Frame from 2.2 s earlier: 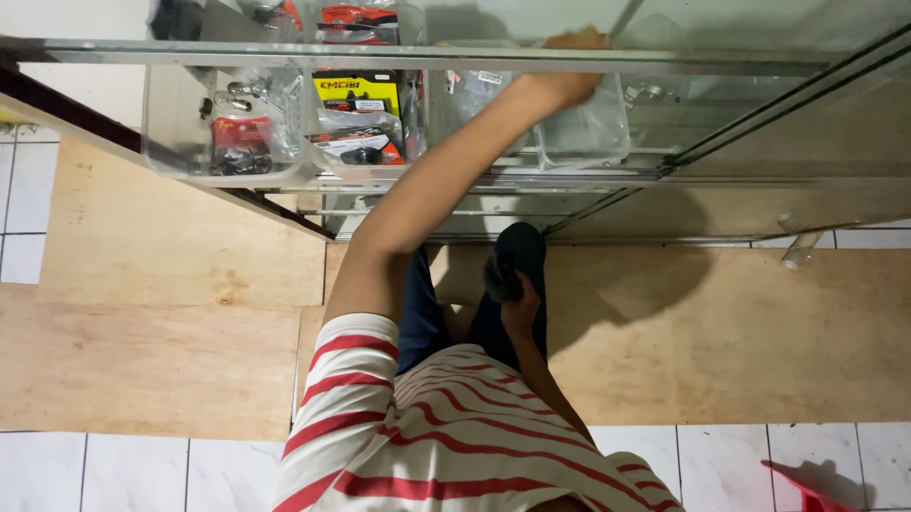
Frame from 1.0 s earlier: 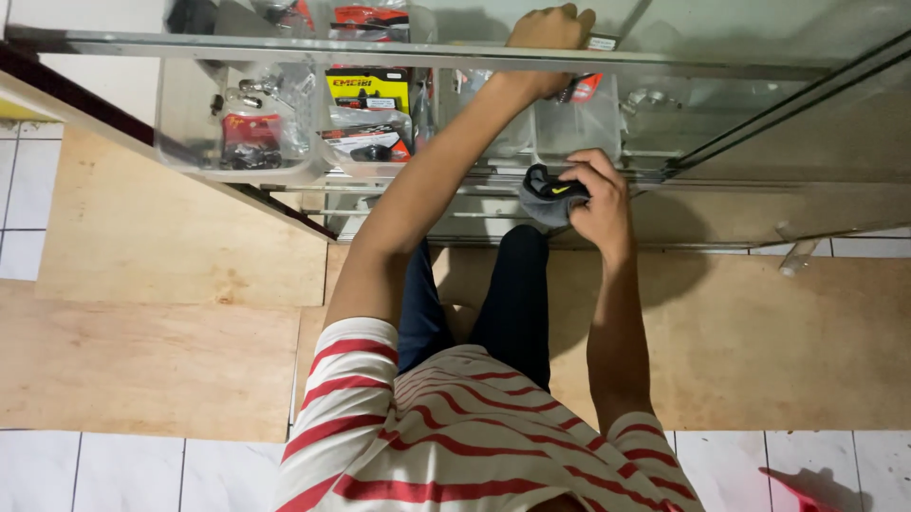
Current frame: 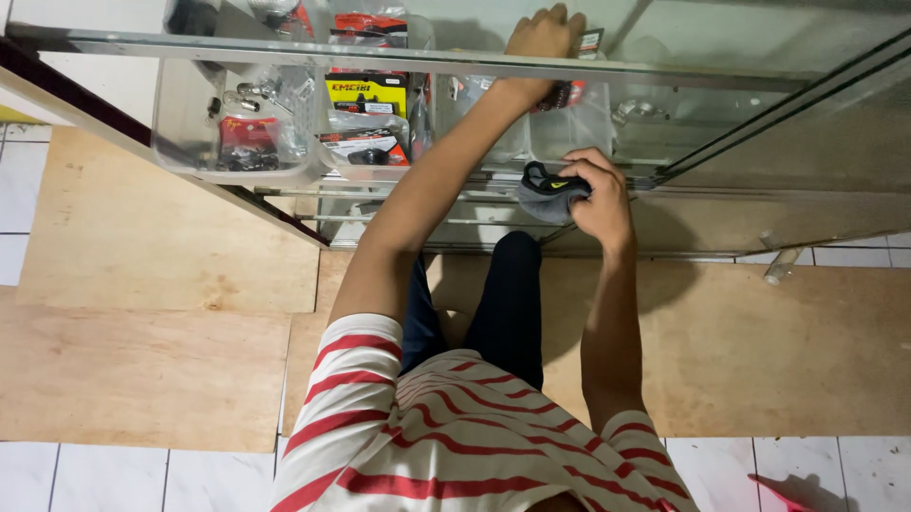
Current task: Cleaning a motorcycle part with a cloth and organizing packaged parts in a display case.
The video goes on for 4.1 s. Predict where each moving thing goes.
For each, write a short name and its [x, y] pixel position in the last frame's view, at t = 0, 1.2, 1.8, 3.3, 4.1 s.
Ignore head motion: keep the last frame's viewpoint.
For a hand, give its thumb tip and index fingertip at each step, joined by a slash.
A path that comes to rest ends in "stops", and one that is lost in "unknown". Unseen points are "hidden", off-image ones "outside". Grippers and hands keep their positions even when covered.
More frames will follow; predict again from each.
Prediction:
dark grey cloth: [548, 193] [554, 289] [548, 298] [471, 280] [483, 290]
small flat white box: hidden hidden hidden [417, 258] [441, 256]
red and black packaged part: [575, 80] [528, 95] stops
left hand: [572, 44]/[568, 31] [276, 116]/[274, 109] unknown
right hand: [582, 194]/[566, 174] [565, 284]/[563, 264] [568, 288]/[560, 280] [501, 282]/[489, 260] [505, 284]/[508, 263]

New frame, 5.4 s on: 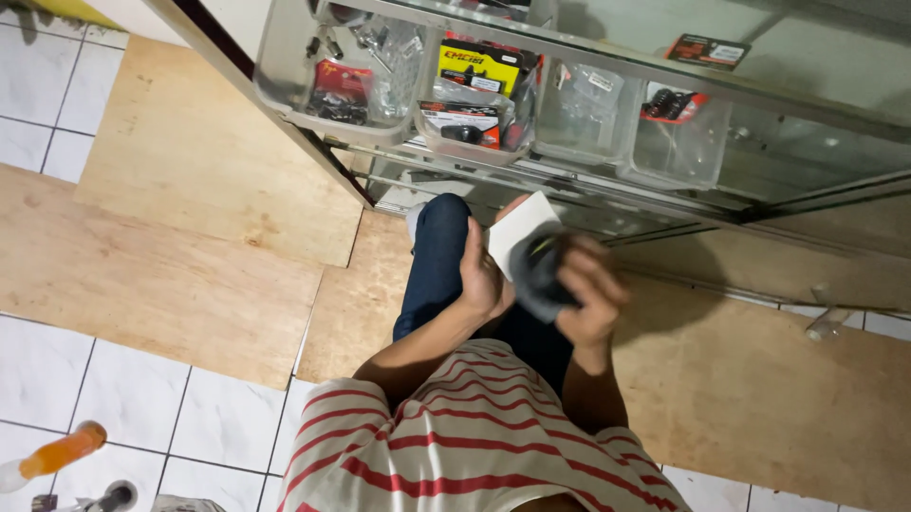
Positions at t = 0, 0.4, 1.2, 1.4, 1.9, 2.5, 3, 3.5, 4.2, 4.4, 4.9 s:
dark grey cloth: [542, 273] [576, 225] [584, 249] [530, 277] [553, 264] [559, 268] [592, 255] [596, 269] [590, 254] [529, 283] [565, 265]
small flat white box: [521, 233] [527, 241] [531, 229] [537, 217] [528, 221] [533, 229] [536, 241] [533, 233] [536, 244] [545, 233] [535, 237]
left hand: [470, 217]/[527, 198] [474, 218]/[536, 202] [488, 215]/[539, 190] [486, 212]/[536, 195] [480, 214]/[530, 189] [488, 220]/[540, 198] [494, 227]/[546, 203] [472, 217]/[544, 200] [474, 220]/[557, 207] [478, 214]/[552, 204] [481, 221]/[552, 204]
right hand: [560, 274]/[563, 253] [585, 226]/[589, 209] [597, 283]/[596, 243] [565, 289]/[560, 250] [572, 290]/[577, 249] [565, 282]/[562, 266] [588, 275]/[593, 249] [597, 303]/[602, 285] [588, 276]/[589, 254] [545, 295]/[542, 274] [570, 283]/[568, 265]

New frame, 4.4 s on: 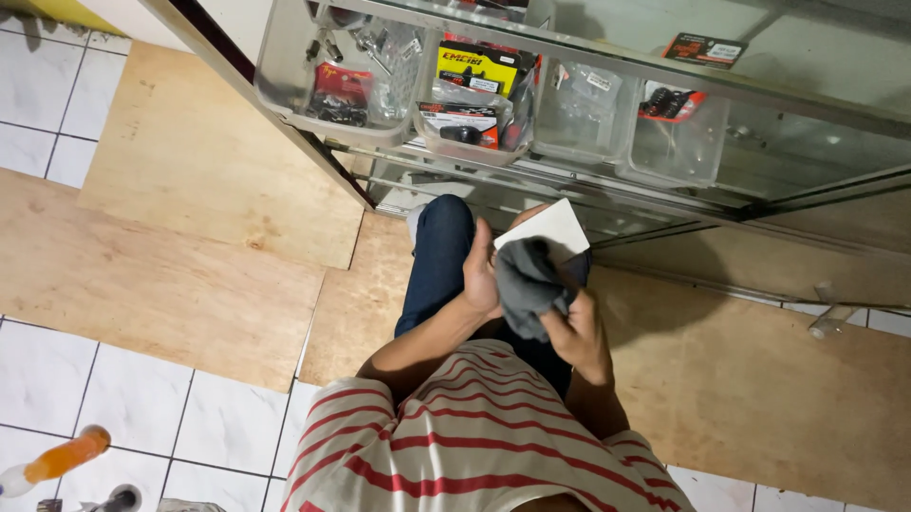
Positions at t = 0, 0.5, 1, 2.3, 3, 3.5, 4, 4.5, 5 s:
dark grey cloth: [530, 286] [565, 268] [582, 266] [620, 251] [598, 254] [530, 304] [524, 293] [559, 265] [591, 271]
small flat white box: [545, 236] [535, 239] [528, 242] [534, 249] [525, 236] [530, 240] [542, 244] [533, 249] [525, 246]
left hand: [477, 218]/[552, 207] [481, 224]/[551, 207] [516, 246]/[543, 209] [532, 269]/[546, 223] [504, 238]/[531, 202] [467, 215]/[540, 209] [473, 223]/[550, 216] [494, 250]/[549, 218] [491, 248]/[537, 215]
right hand: [546, 298]/[542, 277] [571, 286]/[568, 267] [591, 282]/[590, 261] [631, 271]/[648, 246] [607, 277]/[631, 250] [558, 314]/[559, 287] [542, 307]/[544, 282] [561, 281]/[569, 256] [571, 295]/[576, 264]

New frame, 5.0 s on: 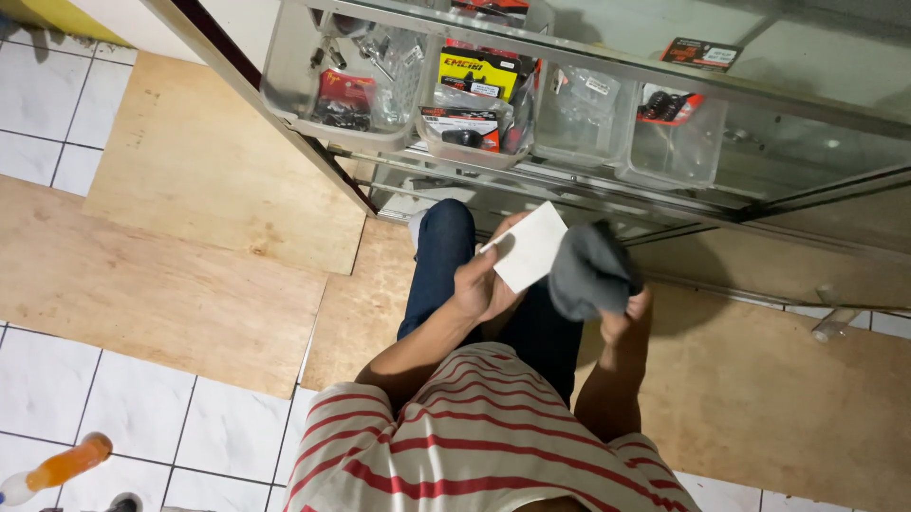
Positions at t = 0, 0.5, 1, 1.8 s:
dark grey cloth: [591, 272] [530, 317] [531, 295] [523, 310]
right hand: [571, 296]/[576, 265] [562, 328]/[556, 314] [541, 307]/[544, 280] [542, 320]/[538, 301]

